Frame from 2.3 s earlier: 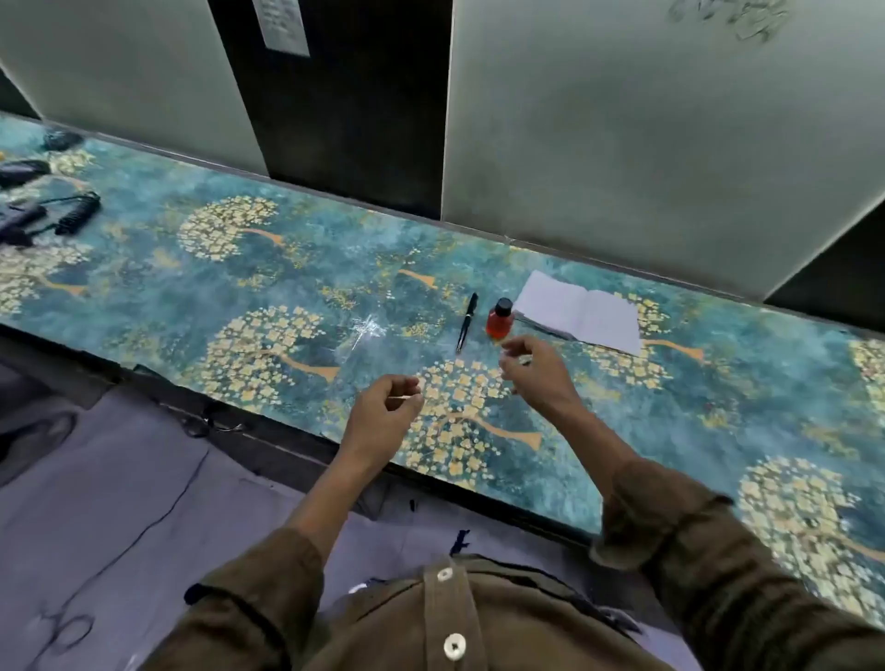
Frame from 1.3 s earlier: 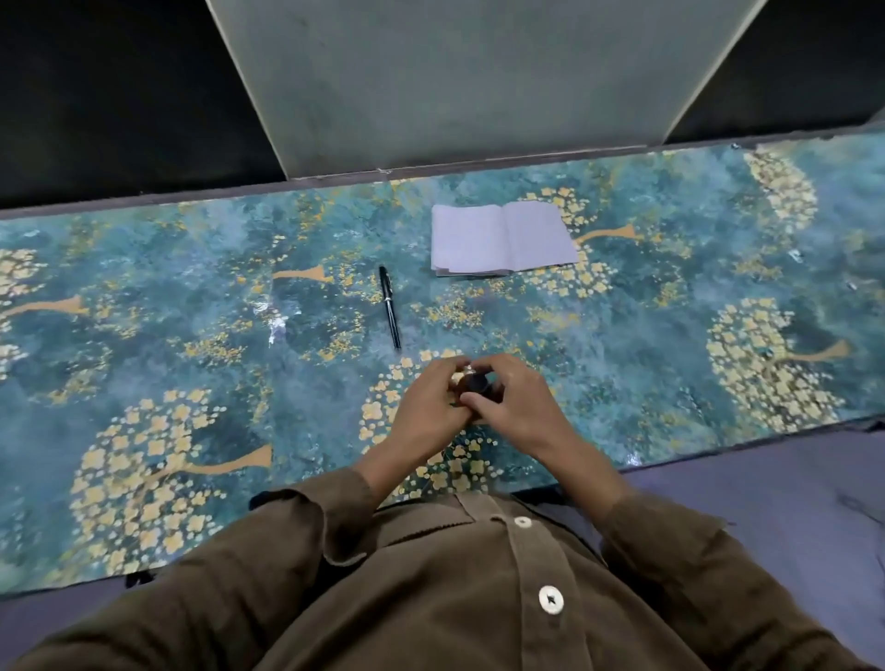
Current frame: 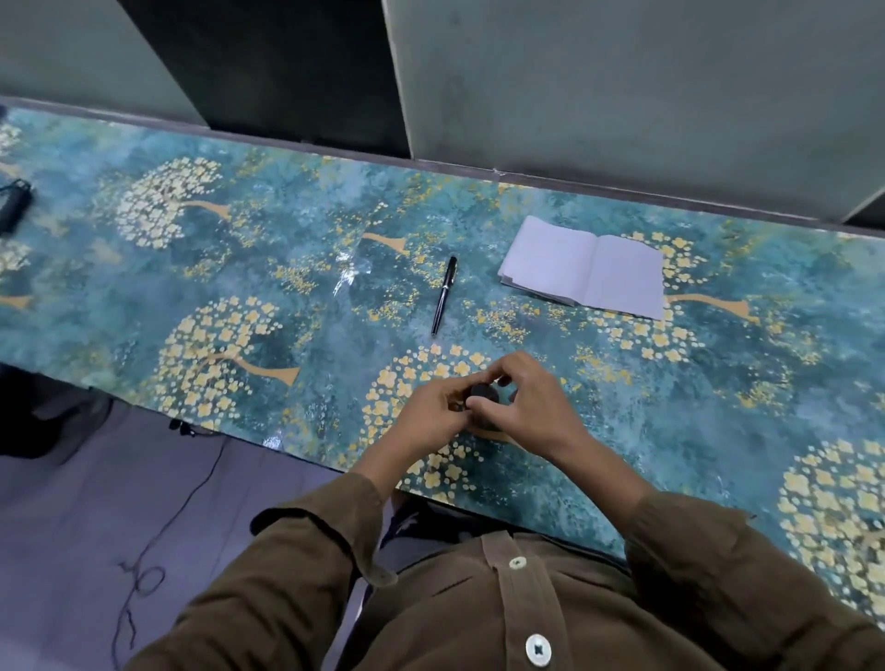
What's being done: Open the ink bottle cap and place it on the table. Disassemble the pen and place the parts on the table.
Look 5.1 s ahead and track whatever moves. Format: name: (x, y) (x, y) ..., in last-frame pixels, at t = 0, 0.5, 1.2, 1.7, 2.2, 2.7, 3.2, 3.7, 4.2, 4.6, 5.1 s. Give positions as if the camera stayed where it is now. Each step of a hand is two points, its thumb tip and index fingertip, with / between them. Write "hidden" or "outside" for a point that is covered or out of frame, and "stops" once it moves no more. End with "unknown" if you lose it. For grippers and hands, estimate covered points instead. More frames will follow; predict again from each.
black bottle cap: (481, 396) (481, 393) (476, 392) (479, 392) (479, 392) (483, 393) (484, 392) (528, 403) (518, 406) stops
left hand: (473, 416)/(498, 383) (476, 416)/(494, 391) (478, 415)/(492, 385) (474, 413)/(492, 383) (473, 413)/(492, 384) (478, 414)/(492, 384) (479, 415)/(494, 391) (490, 418)/(489, 381) (474, 416)/(472, 373) (384, 342)/(388, 330) (285, 329)/(292, 321)
right hand: (473, 397)/(485, 380) (476, 400)/(485, 382) (470, 397)/(493, 380) (469, 398)/(490, 382) (470, 398)/(495, 386) (475, 399)/(485, 380) (477, 403)/(483, 385) (524, 410)/(521, 401) (539, 420)/(541, 405) (483, 335)/(489, 332) (427, 301)/(435, 312)

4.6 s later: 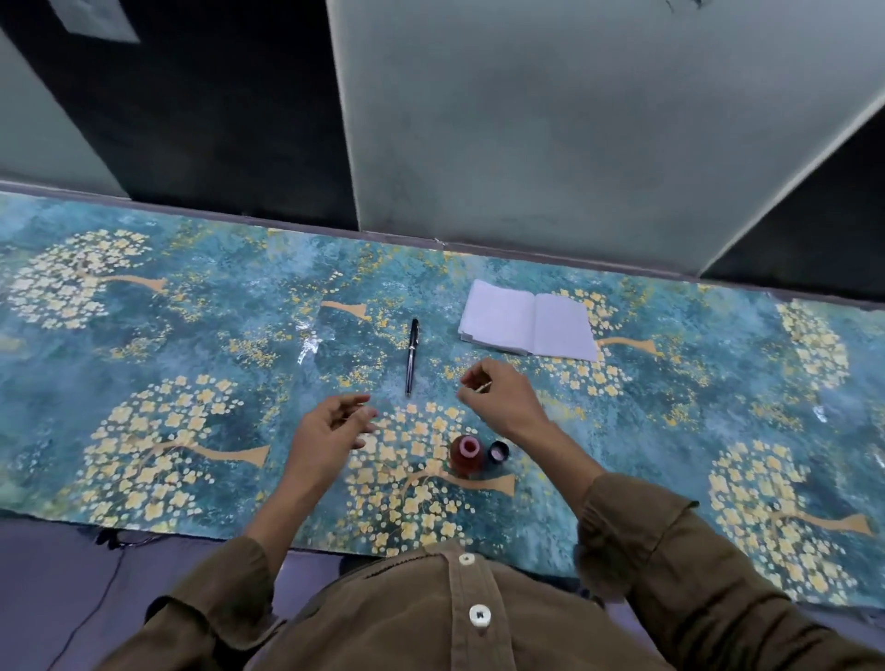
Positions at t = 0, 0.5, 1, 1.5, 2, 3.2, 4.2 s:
black pen cap: (413, 333) (394, 330) (371, 357) (435, 344) (460, 342) (375, 417) hidden
black pen barrel: (409, 371) (396, 365) (364, 421) (388, 407) (424, 376) (289, 428) (317, 369)
pen nib section: hidden hidden hidden hidden hidden (311, 394) (348, 331)
left hand: (367, 408)/(369, 395) (262, 409)/(268, 400) (355, 367)/(365, 377) (420, 363)/(430, 369) (445, 358)/(437, 387) (304, 413)/(318, 419) (343, 364)/(340, 359)
right hand: (460, 388)/(465, 384) (395, 362)/(405, 372) (354, 407)/(370, 414) (443, 354)/(436, 358) (456, 346)/(449, 357) (371, 419)/(379, 414) (343, 341)/(343, 350)

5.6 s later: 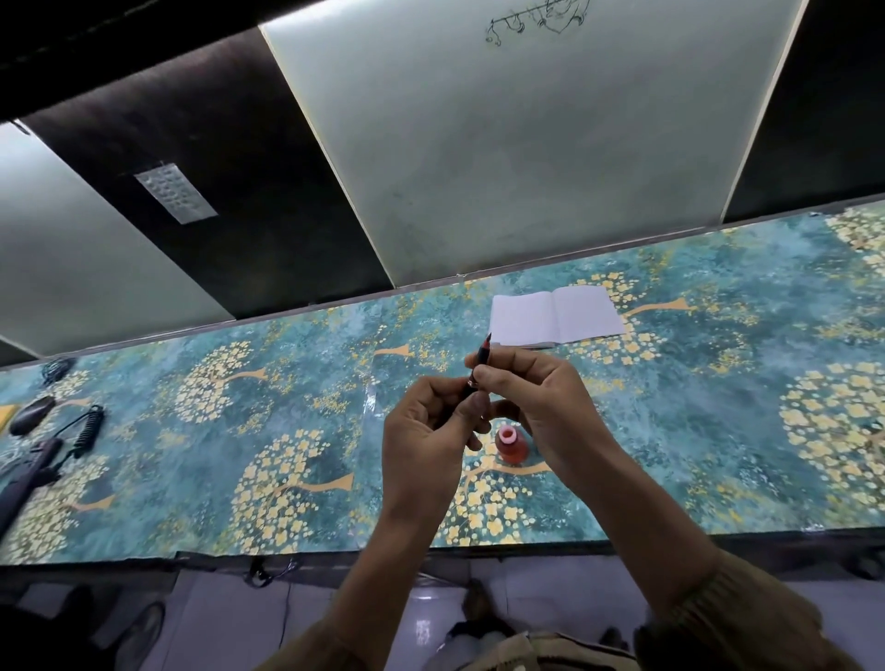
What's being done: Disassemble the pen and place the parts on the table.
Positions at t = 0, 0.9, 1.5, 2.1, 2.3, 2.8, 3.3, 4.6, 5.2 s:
black pen barrel: (458, 401) (359, 372) (367, 359) (381, 363) (376, 389) (325, 449) (377, 417) (437, 369) (422, 371)
pen nib section: (483, 353) (364, 330) (367, 320) (383, 320) (385, 336) (425, 420) hidden hidden hidden
left hand: (482, 396)/(477, 392) (368, 365)/(363, 360) (378, 354)/(372, 351) (391, 355)/(385, 354) (387, 379)/(383, 377) (331, 441)/(330, 437) (350, 401)/(348, 400) (412, 399)/(420, 392) (399, 403)/(406, 395)
right hand: (479, 371)/(469, 364) (374, 347)/(368, 342) (371, 333)/(375, 326) (386, 334)/(385, 334) (388, 343)/(388, 346) (431, 429)/(436, 430) (393, 397)/(392, 426) (424, 365)/(423, 374) (404, 370)/(407, 375)

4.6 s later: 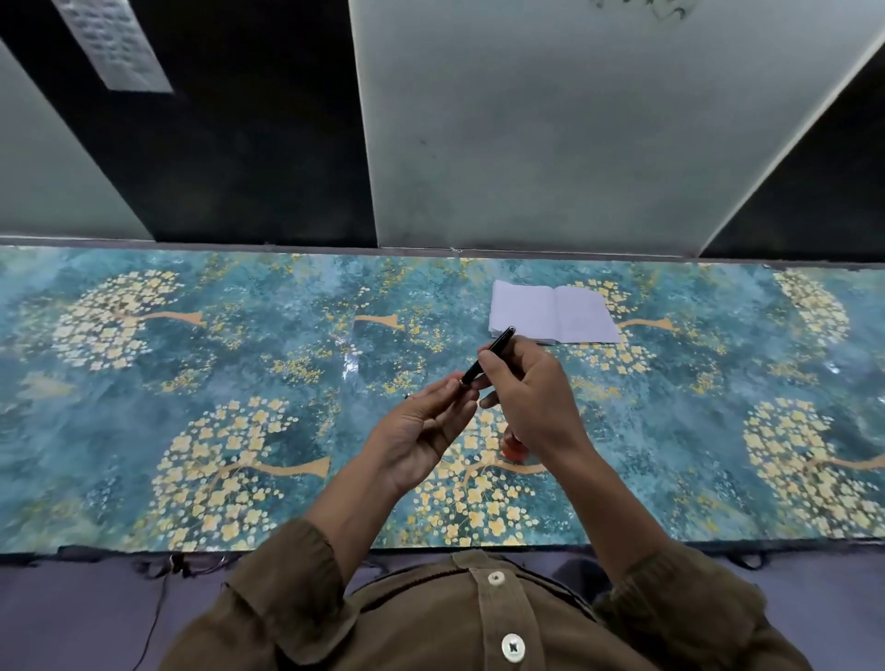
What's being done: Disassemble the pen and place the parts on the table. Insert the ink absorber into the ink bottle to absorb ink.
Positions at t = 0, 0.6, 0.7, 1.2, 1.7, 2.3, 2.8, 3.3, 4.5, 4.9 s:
black pen barrel: (487, 357) (465, 356) (461, 360) (485, 372) (456, 404) (441, 441) (443, 413) (421, 414) stops
red and black ink absorber: hidden hidden hidden (455, 397) (430, 421) (357, 435) (365, 431) (460, 449) (528, 419) (525, 422)
left hand: (459, 388)/(467, 381) (439, 390)/(446, 382) (437, 391)/(444, 384) (454, 406)/(459, 394) (431, 429)/(445, 417) (354, 441)/(356, 439) (362, 440)/(363, 435) (454, 458)/(458, 450) (527, 419)/(535, 422) (522, 425)/(532, 427)
right hand: (486, 352)/(481, 362) (459, 354)/(458, 360) (456, 356)/(454, 361) (483, 369)/(475, 374) (452, 400)/(448, 401) (434, 439)/(443, 431) (438, 435)/(451, 420) (461, 459)/(459, 461) (535, 409)/(528, 399) (531, 417)/(525, 408)

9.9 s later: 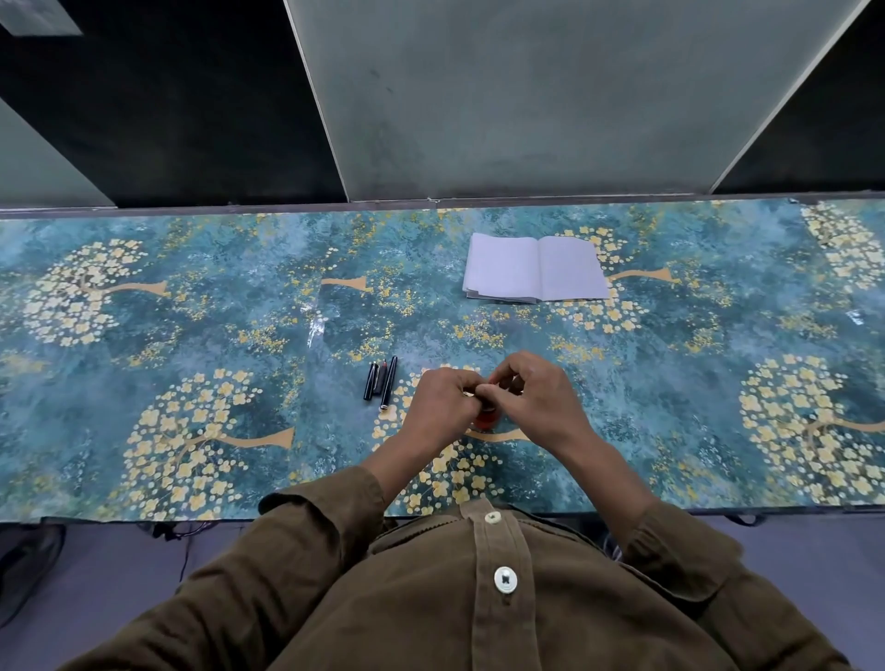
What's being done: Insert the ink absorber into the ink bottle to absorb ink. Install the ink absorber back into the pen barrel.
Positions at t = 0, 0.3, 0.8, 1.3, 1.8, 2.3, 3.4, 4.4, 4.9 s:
black pen barrel: (389, 382) (389, 382) (389, 382) (389, 382) (389, 382) (389, 382) (389, 382) (378, 353) (358, 363)
red and black ink absorber: (481, 392) (483, 391) (488, 384) (504, 388) (505, 387) (495, 375) (415, 434) (406, 331) (386, 313)
left hand: (474, 403)/(492, 396) (478, 398)/(494, 392) (488, 397)/(492, 389) (478, 410)/(469, 383) (466, 414)/(457, 389) (453, 417)/(449, 401) (385, 405)/(368, 413) (378, 359)/(369, 357) (365, 342)/(357, 336)
right hand: (481, 388)/(494, 386) (486, 388)/(494, 389) (487, 379)/(498, 382) (508, 373)/(515, 380) (517, 378)/(521, 382) (515, 387)/(512, 385) (412, 448)/(417, 447) (408, 346)/(405, 343) (386, 333)/(382, 332)

